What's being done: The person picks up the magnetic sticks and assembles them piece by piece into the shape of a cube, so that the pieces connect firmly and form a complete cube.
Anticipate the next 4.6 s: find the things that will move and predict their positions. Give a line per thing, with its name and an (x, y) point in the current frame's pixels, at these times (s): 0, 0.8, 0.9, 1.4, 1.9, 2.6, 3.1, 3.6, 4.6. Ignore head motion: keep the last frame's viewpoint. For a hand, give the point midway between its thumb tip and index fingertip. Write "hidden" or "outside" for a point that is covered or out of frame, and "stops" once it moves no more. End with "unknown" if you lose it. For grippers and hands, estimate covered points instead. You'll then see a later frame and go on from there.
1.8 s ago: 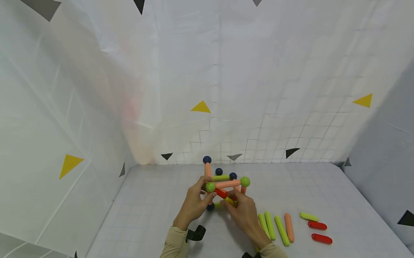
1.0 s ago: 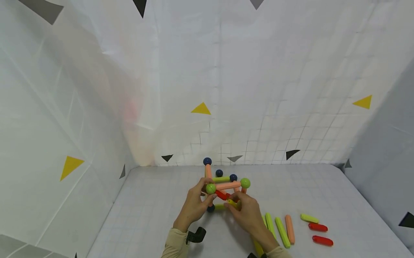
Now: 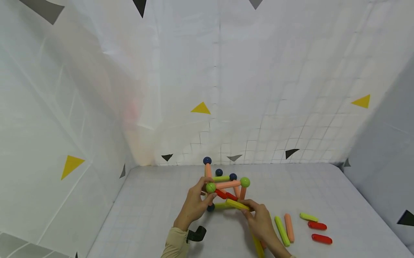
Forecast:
long yellow magnetic stick: (238, 205) (234, 202) (233, 202) (231, 199) (230, 199) (229, 201) (222, 199) (209, 194) hidden
left hand: (220, 188) (219, 189) (219, 189) (220, 190) (220, 188) (213, 209) (207, 199) (203, 190) (223, 188)
right hand: (245, 206) (238, 203) (238, 202) (234, 200) (244, 199) (242, 207) (237, 210) (224, 215) (240, 204)

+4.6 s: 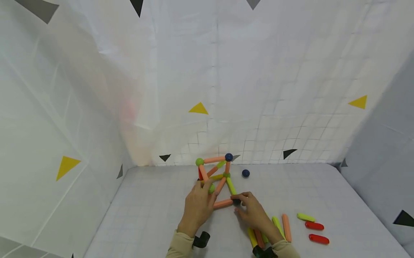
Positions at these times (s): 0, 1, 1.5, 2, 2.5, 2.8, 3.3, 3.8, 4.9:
long yellow magnetic stick: (253, 239) (253, 239) (254, 242) (257, 206) (234, 190) (225, 187) (224, 186) stops
right hand: (237, 205) (248, 221) (249, 225) (259, 196) (244, 186) (234, 184) (232, 183) (245, 185) unknown

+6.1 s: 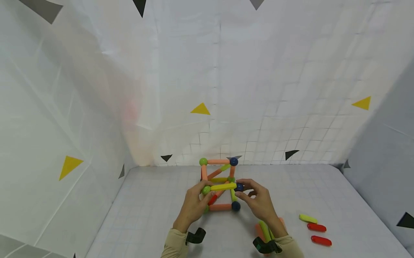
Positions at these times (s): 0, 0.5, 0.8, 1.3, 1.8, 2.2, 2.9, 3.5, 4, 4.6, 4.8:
long lime green magnetic stick: (272, 229) (272, 229) (272, 229) (272, 229) (271, 228) (270, 226) (256, 202) (238, 198) stops
right hand: (241, 187) (242, 184) (249, 185) (274, 220) (273, 222) (273, 222) (258, 199) (242, 197) (242, 197) (241, 201) (252, 200)

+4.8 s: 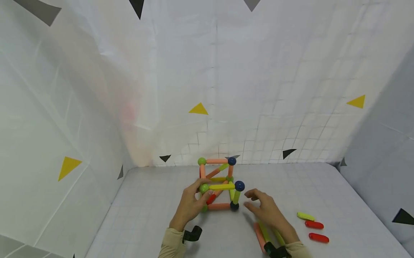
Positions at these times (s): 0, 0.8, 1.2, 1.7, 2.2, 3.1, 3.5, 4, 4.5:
short lime green magnetic stick: (306, 216) (305, 216) (307, 215) (306, 214) (272, 197) (224, 198) (217, 196) stops
right hand: (250, 199) (310, 218) (311, 221) (312, 216) (277, 198) (231, 200) (223, 197) (221, 196) (248, 211)

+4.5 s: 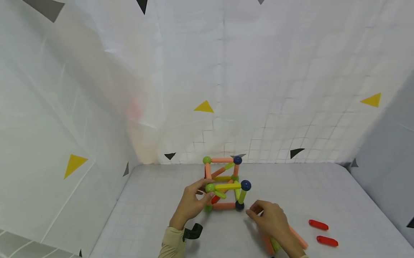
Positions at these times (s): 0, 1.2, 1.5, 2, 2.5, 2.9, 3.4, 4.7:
long salmon pink magnetic stick: (298, 237) (298, 237) (286, 226) (288, 236) (278, 216) (251, 216) (234, 208) (241, 205)
right hand: (253, 212) (299, 230) (288, 228) (287, 233) (277, 211) (249, 209) (233, 204) (241, 204)

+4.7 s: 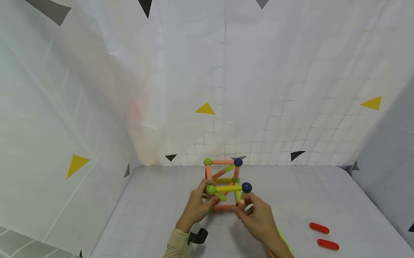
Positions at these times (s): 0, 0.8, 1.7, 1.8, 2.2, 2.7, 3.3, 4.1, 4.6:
long salmon pink magnetic stick: (241, 206) (242, 210) (236, 207) (236, 208) (230, 205) (228, 202) (226, 203) stops
right hand: (241, 206) (240, 209) (240, 207) (238, 207) (235, 206) (231, 201) (228, 201) (225, 199) (225, 198)

